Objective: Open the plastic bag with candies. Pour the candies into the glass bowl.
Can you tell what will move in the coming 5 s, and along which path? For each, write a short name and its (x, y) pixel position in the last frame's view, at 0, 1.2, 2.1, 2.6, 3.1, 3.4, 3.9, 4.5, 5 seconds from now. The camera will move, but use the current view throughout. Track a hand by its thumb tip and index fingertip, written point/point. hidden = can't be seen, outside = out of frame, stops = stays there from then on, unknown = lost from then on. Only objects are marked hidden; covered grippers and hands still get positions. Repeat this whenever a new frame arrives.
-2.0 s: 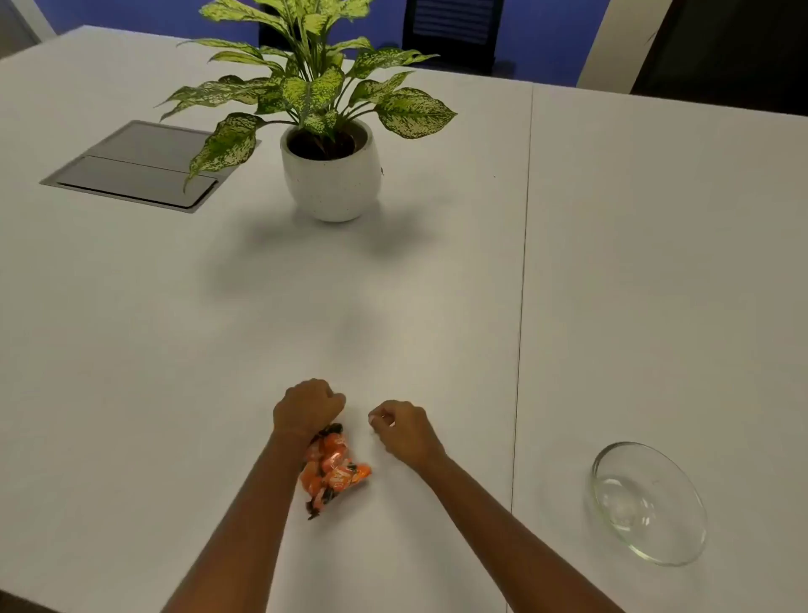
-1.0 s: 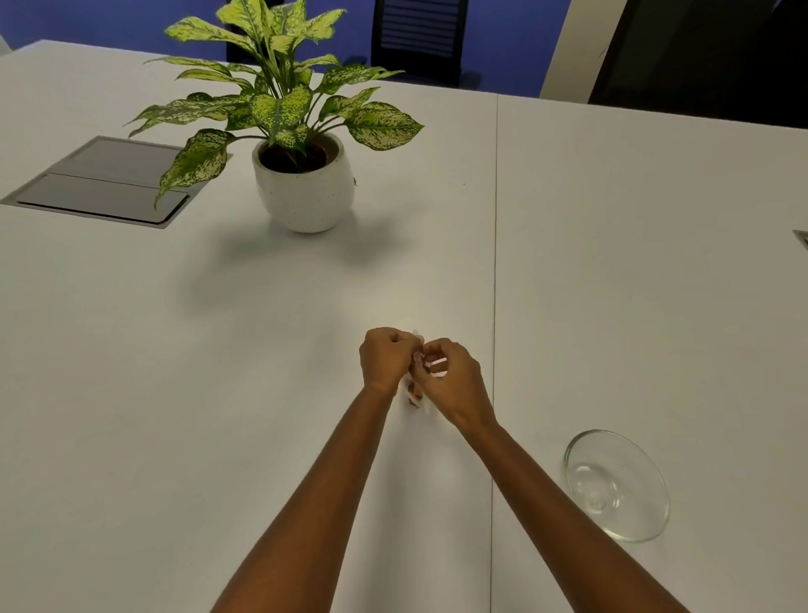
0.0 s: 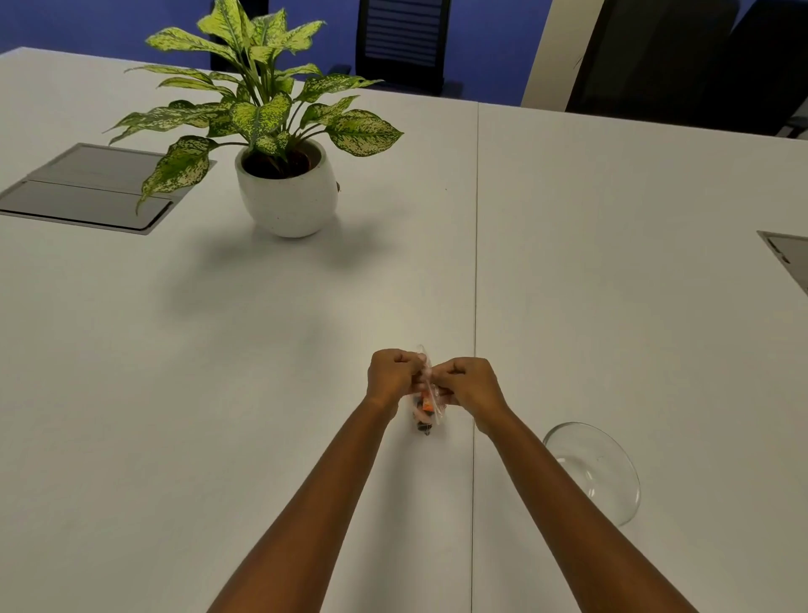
clear plastic zip bag: (427, 393) (433, 391) (442, 377) (462, 360) (527, 366) (544, 363) (621, 409) (607, 449) (631, 428)
orange and black wrapped candies: (427, 408) (434, 406) (444, 375) (464, 365) (540, 373) (558, 372) (647, 417) (627, 464) (611, 497)
left hand: (420, 361)/(428, 370) (426, 357)/(425, 364) (409, 358)/(411, 360) (446, 321)/(445, 326) (527, 315)/(530, 318) (536, 320)/(539, 325) (576, 377)/(575, 370) (540, 450)/(545, 441) (542, 442)/(539, 441)
right hand: (426, 371)/(428, 379) (435, 361)/(441, 362) (476, 366)/(470, 368) (500, 355)/(493, 355) (544, 351)/(501, 343) (568, 355)/(540, 344) (646, 384)/(655, 386) (641, 400)/(627, 400) (641, 382)/(627, 385)

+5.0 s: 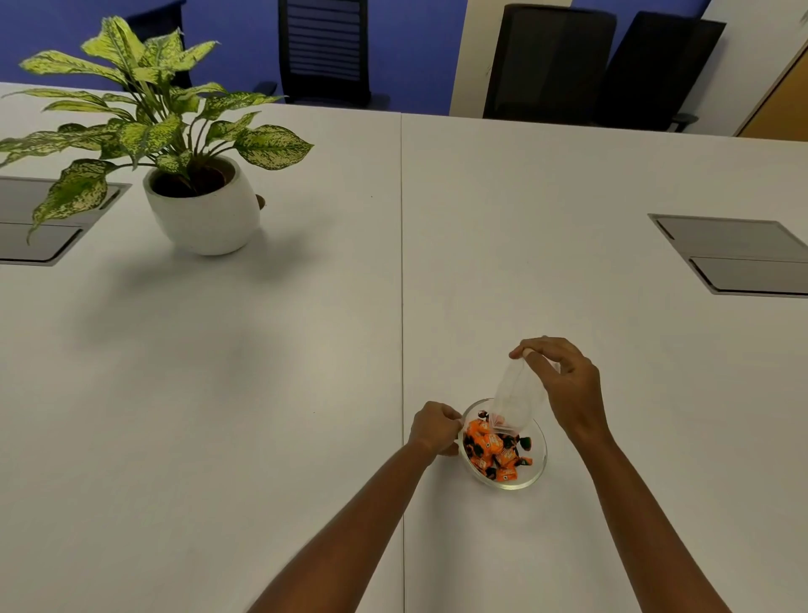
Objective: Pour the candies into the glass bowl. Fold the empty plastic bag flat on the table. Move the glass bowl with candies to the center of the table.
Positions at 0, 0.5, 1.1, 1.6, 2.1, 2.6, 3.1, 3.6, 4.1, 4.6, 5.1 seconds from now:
clear plastic zip bag: (519, 393) (477, 342) (387, 332) (411, 324) (417, 328) (360, 347) (332, 359) (311, 383) (313, 390) (306, 398) (306, 398)
left hand: (460, 420)/(461, 421) (478, 387)/(457, 363) (370, 327)/(375, 340) (373, 333)/(386, 351) (379, 340)/(382, 352) (332, 341)/(344, 349) (304, 350)/(306, 362) (296, 376)/(267, 354) (314, 411)/(281, 377) (316, 397)/(277, 375) (408, 384)/(388, 361)
right hand: (525, 351)/(511, 355) (517, 316)/(509, 306) (429, 329)/(422, 339) (427, 328)/(419, 333) (439, 328)/(430, 337) (385, 372)/(393, 362) (360, 390)/(366, 370) (325, 416)/(338, 396) (319, 419)/(321, 380) (334, 405)/(334, 373) (457, 366)/(460, 353)

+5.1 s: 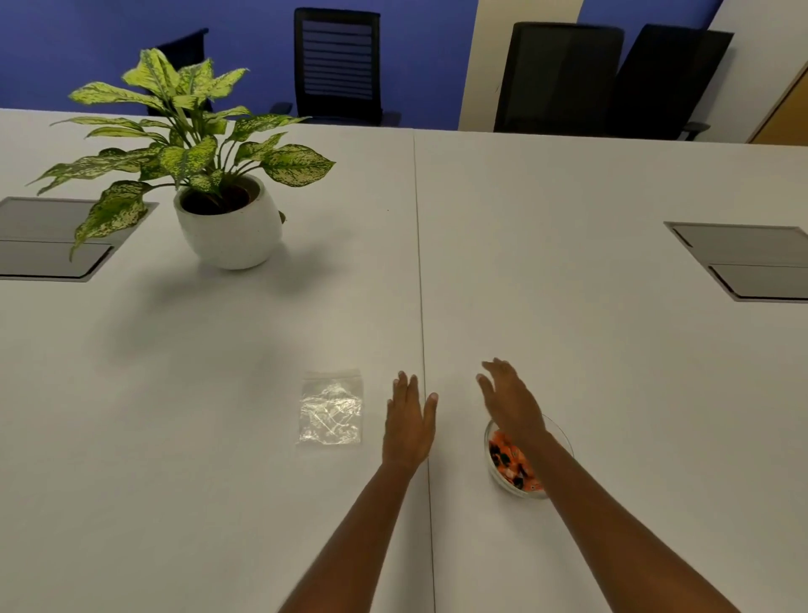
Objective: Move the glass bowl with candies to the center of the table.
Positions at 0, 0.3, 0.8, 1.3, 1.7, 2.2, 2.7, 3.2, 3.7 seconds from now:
orange and black wrapped candies: (513, 463) (513, 463) (513, 463) (513, 463) (452, 379) (446, 318) (430, 253) (419, 225) (417, 213)
clear glass bowl: (525, 456) (525, 456) (532, 453) (495, 424) (456, 380) (449, 325) (434, 270) (424, 242) (421, 230)
left hand: (433, 394)/(412, 371) (483, 420)/(463, 404) (485, 420)/(507, 433) (446, 401)/(470, 404) (425, 354)/(442, 346) (417, 305)/(429, 302) (405, 258)/(417, 253) (402, 233)/(408, 231) (398, 223)/(406, 221)
right hand: (481, 375)/(483, 362) (567, 398)/(558, 405) (568, 439)/(537, 429) (531, 406)/(501, 398) (488, 364)/(476, 358) (485, 308)/(465, 299) (463, 262)/(449, 256) (447, 237)/(437, 233) (442, 225)/(433, 220)

